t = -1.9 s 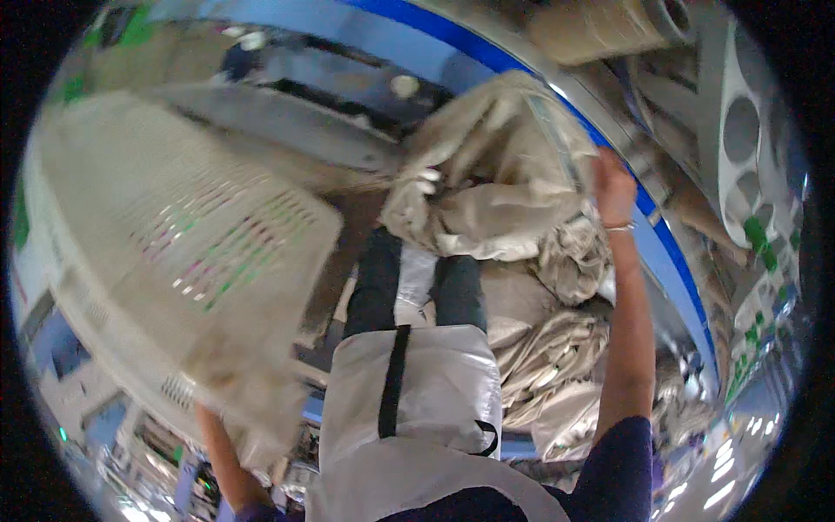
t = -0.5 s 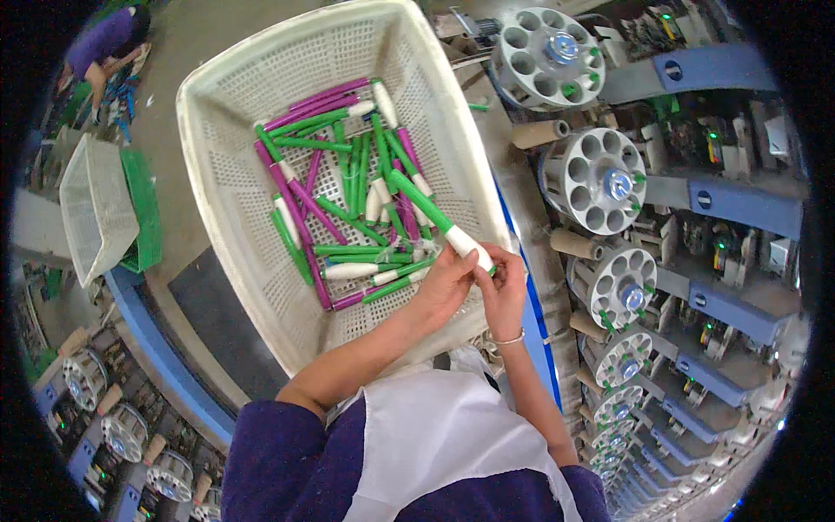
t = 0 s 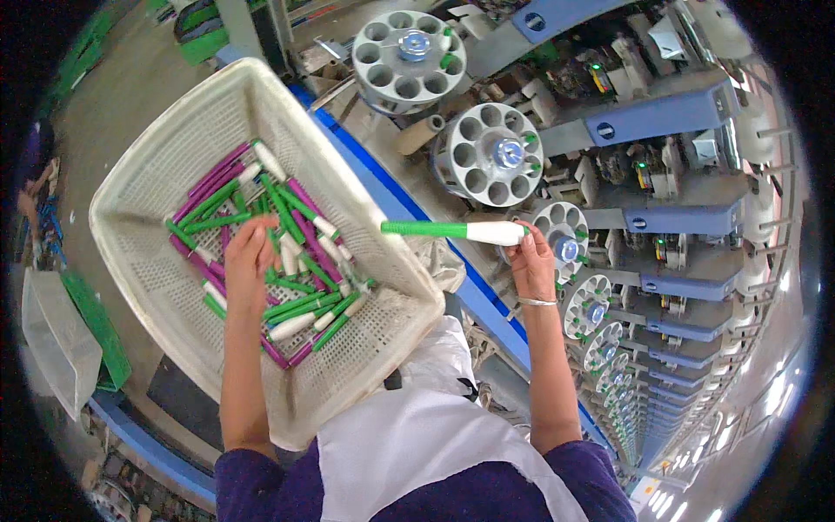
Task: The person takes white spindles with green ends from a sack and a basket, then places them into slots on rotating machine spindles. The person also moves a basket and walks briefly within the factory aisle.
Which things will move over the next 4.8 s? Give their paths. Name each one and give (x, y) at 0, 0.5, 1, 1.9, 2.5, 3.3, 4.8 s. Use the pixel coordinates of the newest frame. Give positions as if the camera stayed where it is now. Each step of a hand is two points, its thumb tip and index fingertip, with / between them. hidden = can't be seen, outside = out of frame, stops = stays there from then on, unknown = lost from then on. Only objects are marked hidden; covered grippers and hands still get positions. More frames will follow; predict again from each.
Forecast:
green spindle with white yarn: (457, 231) (506, 231) (534, 204) (518, 189) stops
green spindle with thick white yarn: (307, 320) (307, 320) (307, 320) (307, 320) (359, 246) (454, 235) (495, 196)
left hand: (260, 231)/(273, 225) (307, 238)/(292, 208) (494, 240)/(482, 252) (231, 299)/(218, 303) (351, 261)/(341, 232) (409, 234)/(409, 200) (273, 269)/(270, 267)
right hand: (526, 234)/(516, 222) (536, 192)/(516, 193) (544, 207)/(530, 195) (523, 152)/(524, 144) (399, 240)/(397, 196) (499, 193)/(479, 184) (546, 145)/(546, 144)

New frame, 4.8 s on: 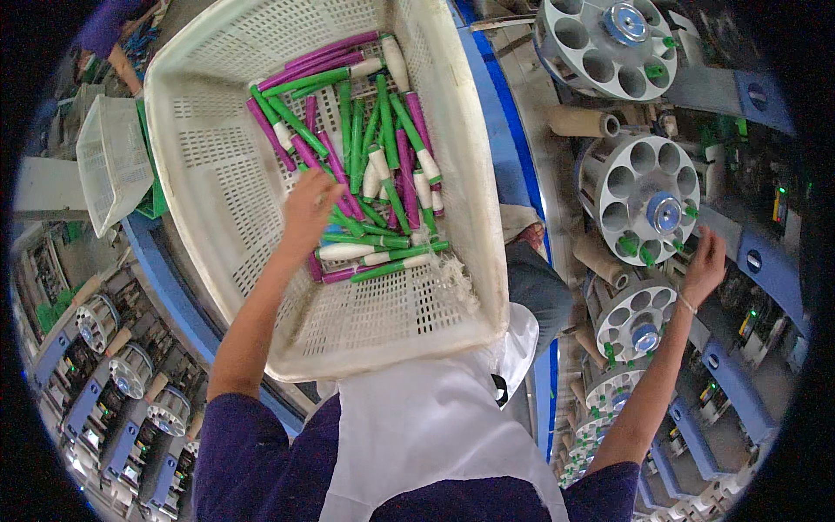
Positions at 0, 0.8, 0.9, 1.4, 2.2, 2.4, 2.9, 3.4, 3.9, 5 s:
green spindle with white yarn: (388, 183) (370, 165) (371, 164) (426, 217) (559, 280) (563, 285) (594, 240) (609, 223) stops
green spindle with little white yarn: hidden hidden hidden hidden hidden hidden (427, 207) (427, 207) (425, 186) (568, 242)
left hand: (344, 190)/(343, 186) (376, 158)/(380, 151) (375, 159)/(379, 150) (430, 229)/(437, 197) (423, 285)/(427, 275) (496, 288)/(499, 263) (491, 357)/(493, 351) (415, 267)/(411, 286) (436, 194)/(412, 175) (320, 238)/(326, 243)
right hand: (701, 234)/(702, 232) (551, 268)/(548, 252) (547, 269)/(544, 254) (495, 274)/(510, 241) (615, 257)/(598, 241) (621, 255)/(601, 238) (618, 230)/(603, 212) (647, 269)/(636, 269) (665, 215)/(675, 204) (647, 266)/(630, 235)

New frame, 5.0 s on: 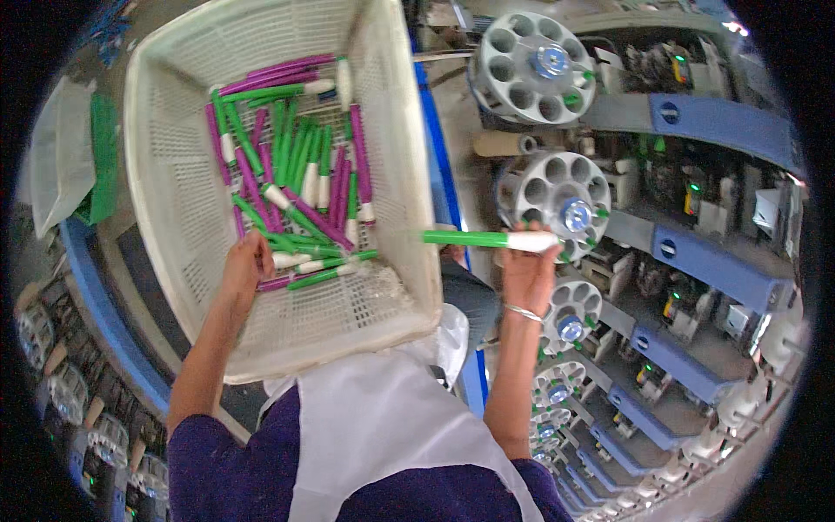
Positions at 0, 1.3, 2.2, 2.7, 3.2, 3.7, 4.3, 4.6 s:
green spindle with little white yarn: (491, 240) (455, 281) (493, 282) (482, 272) (507, 281) (507, 286) (506, 275) (510, 296)
green spindle with thick white yarn: hidden (422, 219) (496, 260) (493, 245) (524, 249) (510, 244) (528, 237) (522, 275)
left hand: (266, 241)/(270, 246) (416, 203)/(430, 206) (499, 257)/(497, 244) (325, 208)/(319, 203) (261, 176)/(261, 159) (523, 271)/(529, 230) (249, 169)/(256, 178) (292, 140)/(288, 119)
right hand: (562, 251)/(545, 228) (456, 256)/(476, 235) (565, 277)/(554, 248) (572, 268)/(555, 246) (587, 274)/(573, 255) (582, 258)/(566, 246) (588, 267)/(568, 247) (590, 290)/(579, 266)

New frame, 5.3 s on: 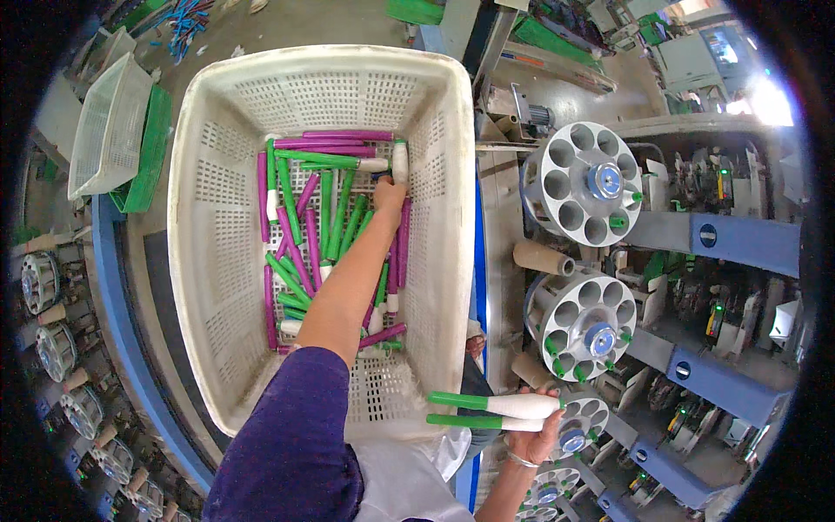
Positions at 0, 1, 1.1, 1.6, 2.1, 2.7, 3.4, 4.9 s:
green spindle with little white yarn: (485, 422) (467, 409) (480, 425) (473, 466) (474, 490) (512, 400) (540, 413) hidden
green spindle with thick white yarn: (496, 405) (473, 389) (487, 405) (485, 455) (488, 484) (557, 409) (580, 430) hidden
green spindle with full white yarn: (399, 166) (493, 347) (511, 367) (506, 433) (502, 470) (574, 415) (595, 432) hidden
left hand: (406, 185)/(396, 178) (404, 283)/(427, 274) (352, 250)/(369, 239) (461, 416)/(490, 390) (468, 420)/(488, 400) (546, 408)/(559, 393) (574, 440)/(580, 425) (307, 328)/(316, 319)
right hand: (562, 416)/(553, 393) (533, 418)/(528, 387) (543, 437)/(539, 407) (518, 488)/(518, 458) (516, 497)/(513, 475) (547, 419)/(542, 406) (550, 412)/(549, 392) (580, 434)/(588, 432)

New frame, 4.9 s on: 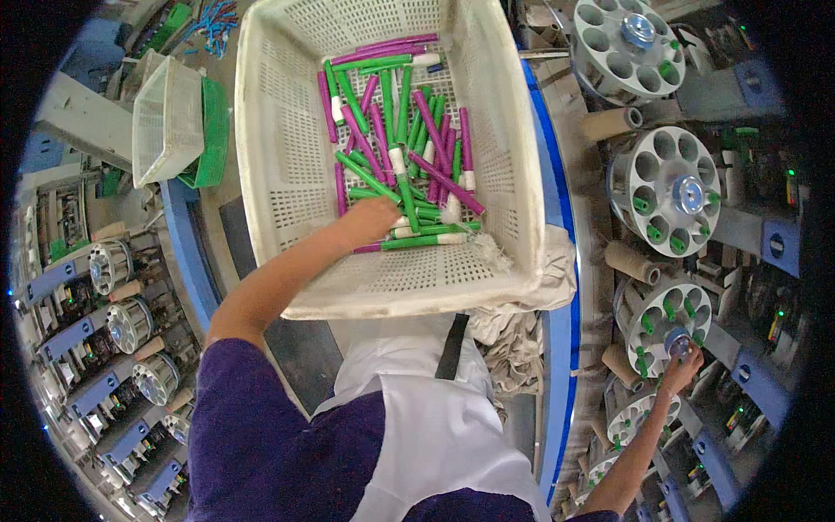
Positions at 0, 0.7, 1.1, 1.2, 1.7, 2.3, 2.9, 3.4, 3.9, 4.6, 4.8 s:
white perforated plastic basket: (391, 150) (391, 150) (391, 150) (391, 150) (391, 150) (391, 150) (380, 124) (396, 128) stops
green spindle with full white yarn: (389, 223) (428, 233) (558, 338) (580, 345) (625, 383) (607, 368) (656, 377) (201, 297) (175, 266) (172, 155) (175, 130)
left hand: (382, 222)/(390, 213) (429, 212)/(443, 215) (546, 225)/(562, 235) (534, 193)/(555, 195) (565, 393)/(590, 359) (590, 362)/(581, 381) (445, 364)/(465, 352) (176, 300)/(187, 273) (161, 242)/(166, 248) (171, 127)/(175, 132) (183, 103)/(186, 109)
right hand: (681, 347)/(690, 344) (514, 328)/(525, 305) (579, 367)/(571, 343) (599, 392)/(585, 365) (634, 419)/(611, 402) (613, 403)/(570, 400) (642, 397)/(619, 397) (230, 326)/(233, 290) (348, 228)/(353, 222) (392, 196)/(394, 189) (395, 108)/(405, 96)

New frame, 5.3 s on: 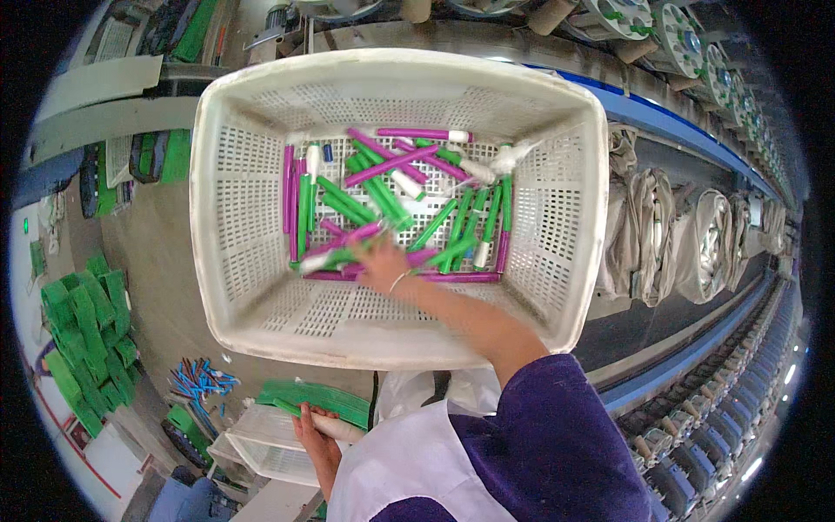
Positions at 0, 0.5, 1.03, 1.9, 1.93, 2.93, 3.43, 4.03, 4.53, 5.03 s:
green spindle with full white yarn: (326, 424) (329, 420) (321, 414) (198, 381) (187, 381) (130, 335) (78, 271) (54, 248) (52, 226) (44, 209)
left hand: (303, 406)/(304, 406) (305, 399)/(304, 399) (304, 393)/(302, 390) (177, 382)/(184, 380) (167, 383)/(175, 381) (133, 345)/(139, 347) (79, 282)/(84, 282) (55, 252)/(57, 252) (53, 229)/(53, 229) (45, 212)/(46, 211)
right hand: (366, 274)/(358, 243) (468, 192)/(469, 176) (450, 183)/(460, 170) (197, 384)/(188, 351) (188, 388)/(178, 354) (84, 284)/(89, 281) (135, 180)/(143, 178) (64, 201)/(66, 199) (85, 177)/(87, 178) (44, 177)/(46, 175)

